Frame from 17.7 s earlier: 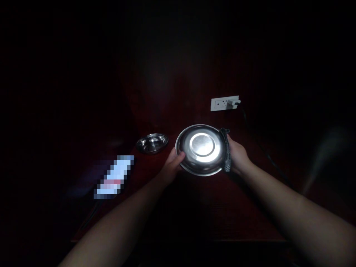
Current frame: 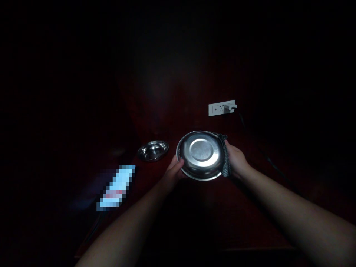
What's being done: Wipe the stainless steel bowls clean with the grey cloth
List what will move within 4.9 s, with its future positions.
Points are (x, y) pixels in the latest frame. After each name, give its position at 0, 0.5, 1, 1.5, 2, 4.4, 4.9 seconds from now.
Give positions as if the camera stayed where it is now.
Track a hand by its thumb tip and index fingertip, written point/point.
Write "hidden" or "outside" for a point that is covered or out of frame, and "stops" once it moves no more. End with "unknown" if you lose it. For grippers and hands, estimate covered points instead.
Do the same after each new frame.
stainless steel bowl: (201, 155) (200, 161) (200, 163) (194, 160) (194, 162) (202, 153) (202, 158)
grey cloth: hidden hidden (225, 161) (220, 158) (218, 159) (226, 154) (226, 155)
left hand: (184, 159)/(186, 150) (181, 156)/(185, 151) (184, 155)/(185, 154) (178, 151)/(180, 151) (177, 153)/(180, 153) (181, 158)/(185, 149) (180, 156)/(186, 151)

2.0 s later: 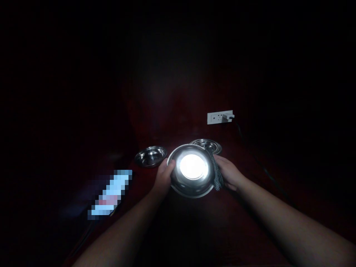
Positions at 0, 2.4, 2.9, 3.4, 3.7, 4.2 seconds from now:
stainless steel bowl: (192, 171) (200, 162) (199, 166) (199, 166) (199, 169) (200, 174)
grey cloth: (216, 168) (223, 163) (224, 164) (224, 165) (225, 165) (225, 170)
left hand: (175, 160)/(178, 160) (179, 166)/(183, 156) (178, 163)/(184, 158) (183, 166)/(185, 157) (182, 165)/(185, 159) (180, 164)/(185, 159)
right hand: (209, 155)/(206, 158) (223, 147)/(216, 155) unknown

